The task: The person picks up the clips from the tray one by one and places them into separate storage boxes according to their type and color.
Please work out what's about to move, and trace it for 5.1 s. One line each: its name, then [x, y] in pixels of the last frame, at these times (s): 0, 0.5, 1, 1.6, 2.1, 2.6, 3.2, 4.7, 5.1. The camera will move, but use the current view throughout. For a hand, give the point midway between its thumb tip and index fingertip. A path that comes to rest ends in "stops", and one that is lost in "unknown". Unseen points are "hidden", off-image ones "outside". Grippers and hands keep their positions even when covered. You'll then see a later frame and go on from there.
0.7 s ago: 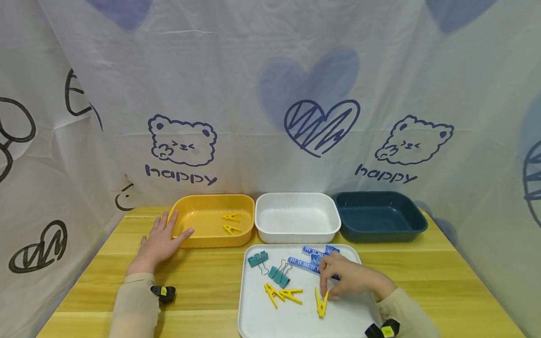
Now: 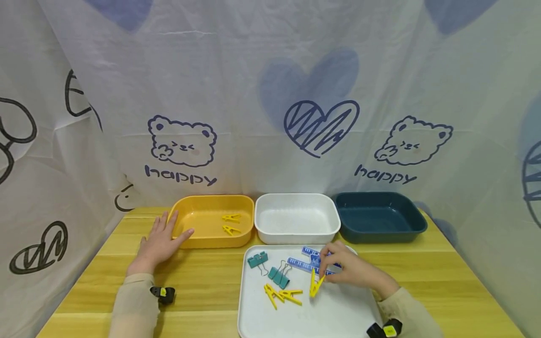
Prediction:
yellow clothespin: [315, 286] [309, 278] [296, 268] [270, 251] [251, 240] [238, 232] [229, 227] [220, 227] [217, 228]
right hand: [317, 274] [313, 267] [301, 260] [278, 246] [259, 237] [247, 231] [237, 229] [225, 226] [222, 226]

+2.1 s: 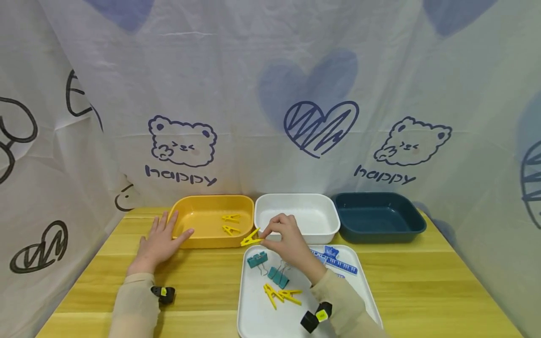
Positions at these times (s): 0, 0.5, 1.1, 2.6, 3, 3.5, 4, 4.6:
yellow clothespin: [251, 239] [238, 232] [229, 227] [220, 227] [216, 228] [215, 230] stops
right hand: [259, 237] [247, 231] [237, 228] [225, 226] stops

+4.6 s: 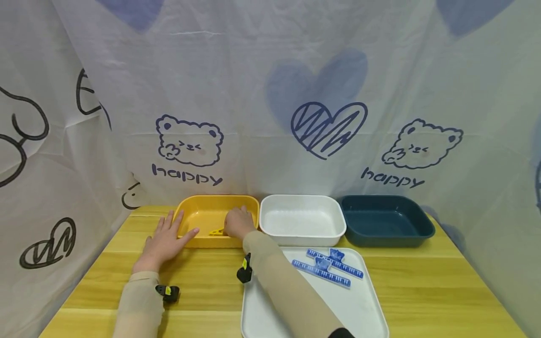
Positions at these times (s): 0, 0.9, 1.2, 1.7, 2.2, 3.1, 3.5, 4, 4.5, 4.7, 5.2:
right hand: [228, 229] [225, 225] [226, 222] [231, 222] [238, 223] [261, 232] [274, 238] [289, 246] [295, 261] [295, 268] [297, 283]

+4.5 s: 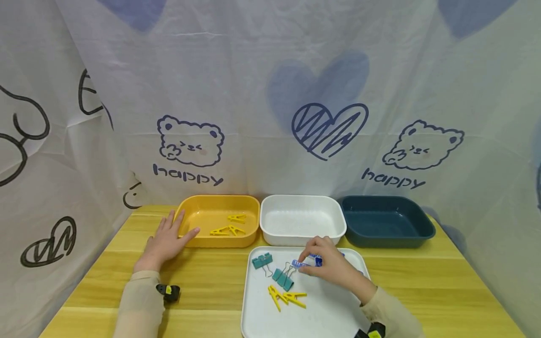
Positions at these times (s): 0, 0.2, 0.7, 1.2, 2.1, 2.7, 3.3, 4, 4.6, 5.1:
yellow clothespin: [293, 299] [293, 299] [293, 299] [293, 299] [300, 295] [304, 283] [302, 268] [282, 254] [259, 245] [246, 242]
right hand: [296, 262] [296, 268] [297, 283] [298, 290] [303, 284] [308, 273] [307, 261] [288, 248] [267, 239] [254, 237]

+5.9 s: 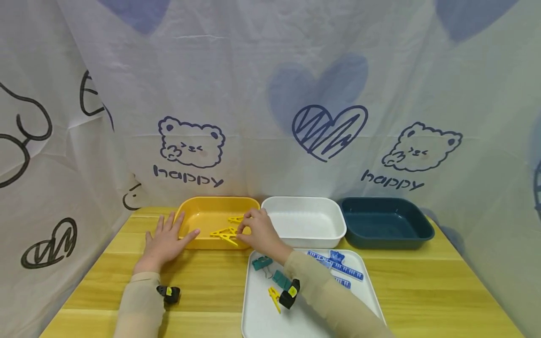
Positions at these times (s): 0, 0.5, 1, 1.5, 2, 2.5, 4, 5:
yellow clothespin: [227, 238] [222, 233] [220, 227] [220, 223] stops
right hand: [237, 233] [231, 228] [229, 223] [227, 219] [229, 216] [228, 216] [226, 218] [239, 221]

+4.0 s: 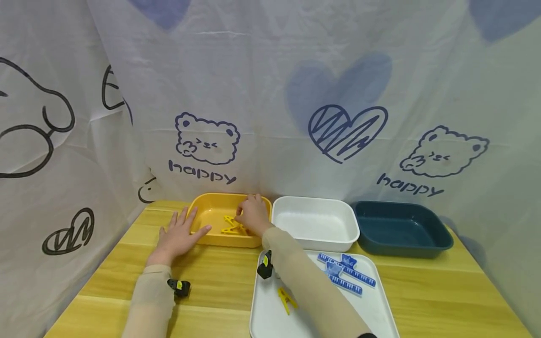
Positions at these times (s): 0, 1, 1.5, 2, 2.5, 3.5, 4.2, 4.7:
right hand: [237, 215] [251, 219] [260, 225] [267, 238] [277, 250] [283, 274] [288, 293] [290, 296]

